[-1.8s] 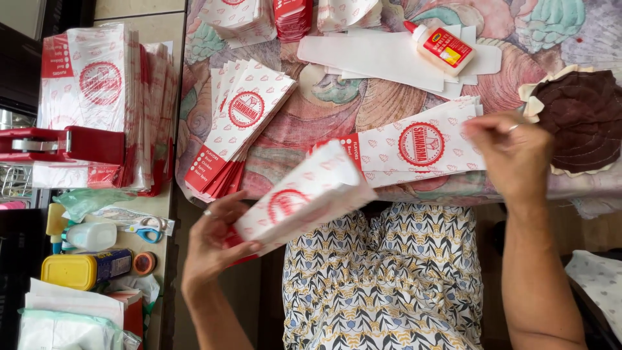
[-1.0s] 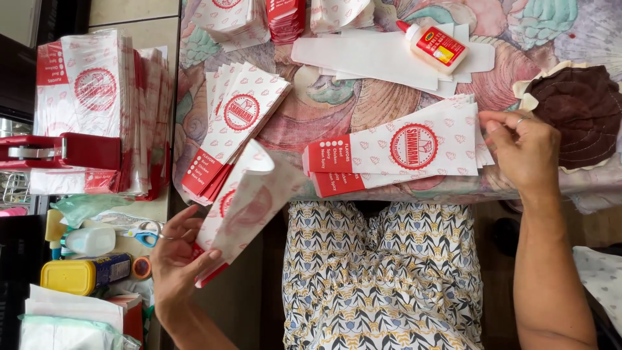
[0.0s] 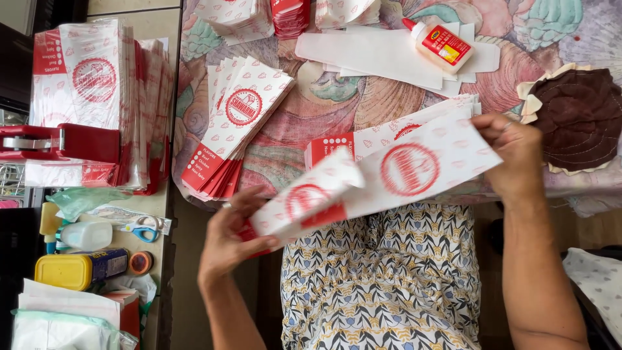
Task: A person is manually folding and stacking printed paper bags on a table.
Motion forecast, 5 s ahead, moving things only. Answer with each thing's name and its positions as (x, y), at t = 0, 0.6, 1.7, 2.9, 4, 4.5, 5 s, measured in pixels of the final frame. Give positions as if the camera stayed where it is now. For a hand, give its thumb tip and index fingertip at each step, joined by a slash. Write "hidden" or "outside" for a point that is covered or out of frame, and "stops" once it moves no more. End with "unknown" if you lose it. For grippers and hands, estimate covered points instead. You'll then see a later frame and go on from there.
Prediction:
bunch of red and white paper bags: (301, 201) (353, 201) (342, 202) (241, 191) (401, 148) (394, 145) (394, 145)
stack of red and white paper bags: (389, 136) (389, 136) (389, 136) (389, 136) (406, 151) (396, 147) (396, 147)
red and white paper bag: (403, 172) (401, 140) hidden hidden hidden hidden hidden
left hand: (275, 242)/(259, 189) (314, 244)/(301, 180) (305, 238)/(294, 188) (217, 243)/(199, 226) (367, 181)/(372, 115) (389, 181)/(375, 116) (370, 159)/(360, 121)
right hand: (457, 140)/(463, 124) (403, 180)/(406, 167) (438, 155)/(442, 146) (486, 130)/(485, 119) (438, 179)/(417, 112) (409, 171)/(404, 108) (422, 160)/(430, 114)

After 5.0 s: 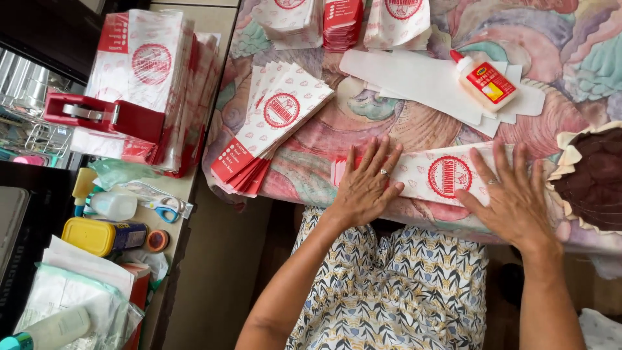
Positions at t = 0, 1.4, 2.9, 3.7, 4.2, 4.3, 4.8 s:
bunch of red and white paper bags: (271, 121) (398, 186) (351, 198) (386, 206) (296, 195) (276, 195) (367, 210)
red and white paper bag: hidden hidden (434, 188) (434, 159) hidden hidden hidden
red and white paper bag: hidden hidden hidden hidden (441, 175) (446, 170) (443, 161)
left hand: (403, 181)/(399, 142) (359, 225)/(363, 153) (321, 232)/(324, 183) (355, 243)/(358, 187) (275, 235)/(270, 190) (253, 236)/(247, 195) (327, 245)/(330, 195)
right hand: (455, 192)/(469, 147) (460, 176)/(467, 162) (483, 187)/(490, 168) (450, 200)/(455, 184) (510, 167)/(516, 154) (515, 171)/(524, 157) (439, 204)/(443, 187)

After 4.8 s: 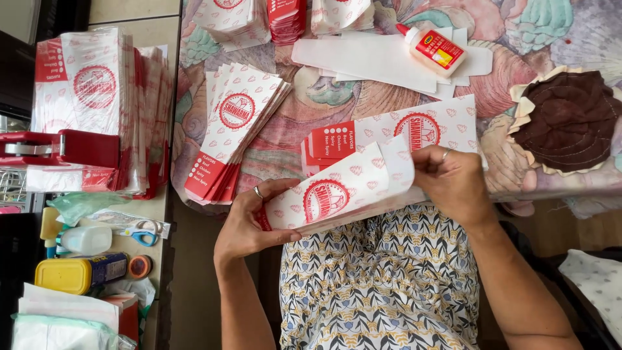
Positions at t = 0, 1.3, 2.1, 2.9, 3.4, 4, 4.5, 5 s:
bunch of red and white paper bags: (335, 194) (350, 193) (317, 202) (341, 198) (281, 194) (343, 198) (345, 198) (324, 195)
red and white paper bag: hidden hidden hidden hidden (411, 155) (394, 135) stops
red and white paper bag: hidden hidden hidden hidden hidden hidden (412, 173) (397, 186)
left hand: (299, 236)/(295, 187) (318, 239)/(313, 178) (285, 241)/(276, 192) (306, 239)/(301, 186) (258, 237)/(246, 193) (311, 240)/(305, 186) (311, 240)/(306, 187) (292, 232)/(287, 191)
right hand: (402, 176)/(403, 158) (417, 167)/(413, 148) (421, 169)/(422, 150) (414, 170)/(417, 156) (469, 132)/(477, 121) (399, 178)/(405, 162) (424, 162)/(420, 145) (435, 154)/(440, 137)

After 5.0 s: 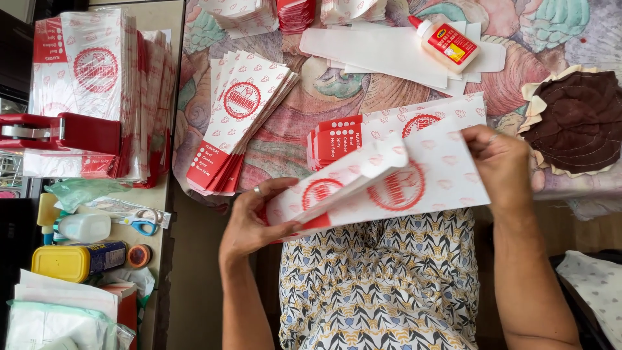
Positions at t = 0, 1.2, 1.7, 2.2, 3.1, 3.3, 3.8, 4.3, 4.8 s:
bunch of red and white paper bags: (330, 190) (340, 191) (248, 197) (322, 197) (396, 155) (436, 139) (409, 141) stops
stack of red and white paper bags: (398, 126) (398, 126) (398, 126) (398, 126) (398, 126) (405, 133) (415, 144) (403, 146) (403, 146)
red and white paper bag: (403, 183) (410, 130) hidden hidden hidden hidden hidden hidden hidden
red and white paper bag: hidden (394, 198) (423, 137) (423, 129) hidden hidden hidden hidden hidden
left hand: (297, 226)/(292, 185) (306, 230)/(300, 185) (219, 244)/(197, 203) (293, 233)/(286, 184) (364, 196)/(367, 127) (385, 176)/(391, 112) (360, 164)/(386, 104) (405, 180)/(392, 119) (354, 136)/(336, 96)
right hand: (444, 151)/(450, 133) (430, 162)/(431, 144) (511, 116)/(512, 107) (422, 158)/(424, 152) (461, 139)/(464, 131) (505, 129)/(501, 121) (437, 178)/(424, 100) (409, 170)/(401, 120) (433, 159)/(450, 108)

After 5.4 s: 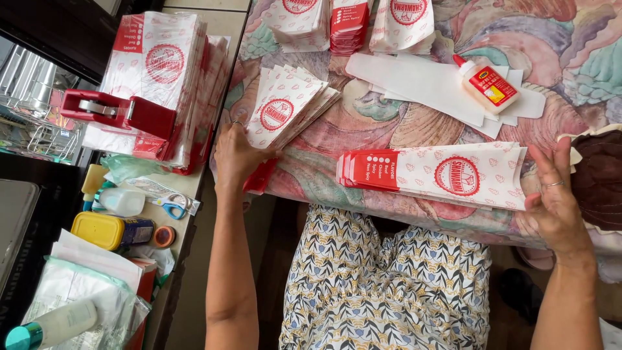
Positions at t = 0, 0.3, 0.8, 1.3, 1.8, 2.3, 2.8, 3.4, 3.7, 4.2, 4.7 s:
bunch of red and white paper bags: (275, 119) (259, 125) (378, 152) (409, 181) (287, 182) (403, 196) (400, 198) (291, 192) (375, 209) (369, 205) (303, 204)
red and white paper bag: hidden hidden hidden hidden hidden hidden hidden hidden hidden (429, 207) (451, 177)
left hand: (284, 154)/(245, 142) (269, 152)/(230, 138) (341, 193)/(327, 156) (366, 221)/(359, 176) (264, 221)/(252, 181) (361, 240)/(358, 186) (354, 239)/(348, 191) (258, 238)/(246, 197) (329, 245)/(328, 195) (328, 239)/(328, 200) (260, 247)/(253, 203)
right hand: (525, 201)/(532, 149) (534, 188)/(536, 152) (493, 155)/(485, 130) (475, 174)/(485, 151) (547, 171)/(543, 160) (462, 193)/(464, 179) (470, 186)/(477, 183) (544, 169)/(545, 161) (445, 198)/(454, 183) (482, 187)/(488, 175) (539, 166)/(542, 156)

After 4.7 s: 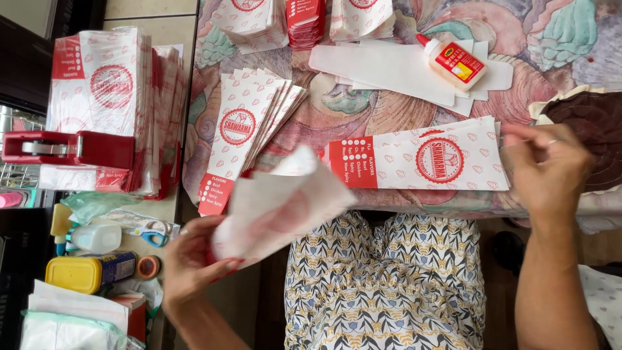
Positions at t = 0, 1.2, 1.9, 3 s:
bunch of red and white paper bags: (277, 212) (359, 203) (258, 183) (408, 157)
left hand: (240, 264)/(225, 220) (318, 240)/(317, 198) (237, 243)/(224, 190) (364, 177)/(386, 123)
right hand: (505, 137)/(507, 127) (421, 191)/(425, 170) (516, 125)/(512, 118) (439, 190)/(423, 123)

